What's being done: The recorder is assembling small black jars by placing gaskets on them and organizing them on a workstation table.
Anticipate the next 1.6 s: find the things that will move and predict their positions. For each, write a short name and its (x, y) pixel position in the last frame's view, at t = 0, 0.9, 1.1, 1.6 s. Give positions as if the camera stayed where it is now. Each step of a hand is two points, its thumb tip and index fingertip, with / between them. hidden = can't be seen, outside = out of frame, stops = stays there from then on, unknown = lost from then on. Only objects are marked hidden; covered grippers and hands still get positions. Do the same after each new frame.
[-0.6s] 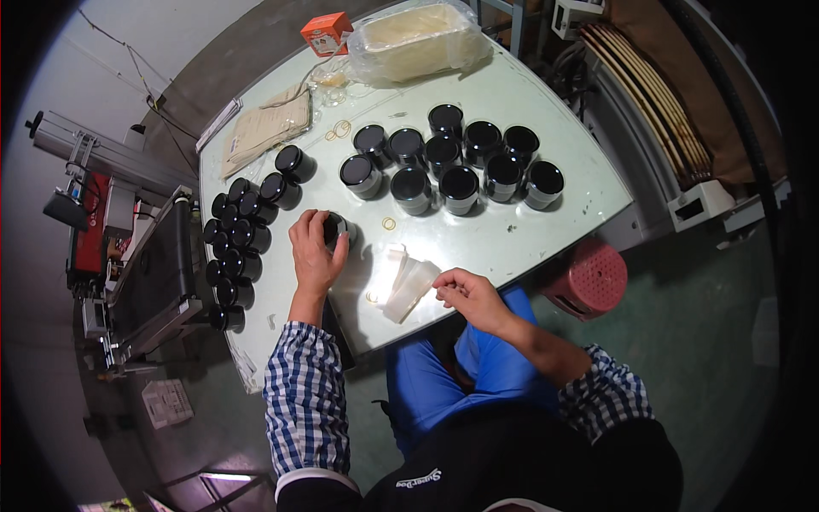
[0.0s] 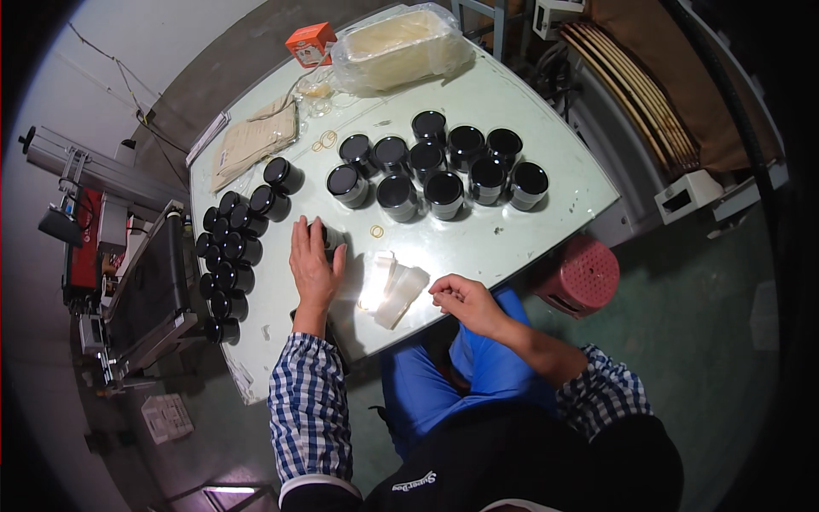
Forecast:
small black jar: (322, 239) (358, 216) stops
small black jar: (269, 202) (269, 202) (268, 204) (313, 256)
left hand: (340, 247)/(318, 220) (308, 214)/(276, 190) (285, 218)/(259, 196) (327, 276)/(307, 251)
right hand: (433, 296)/(429, 292) (510, 334)/(508, 332) (503, 338)/(502, 335) (497, 328)/(497, 326)

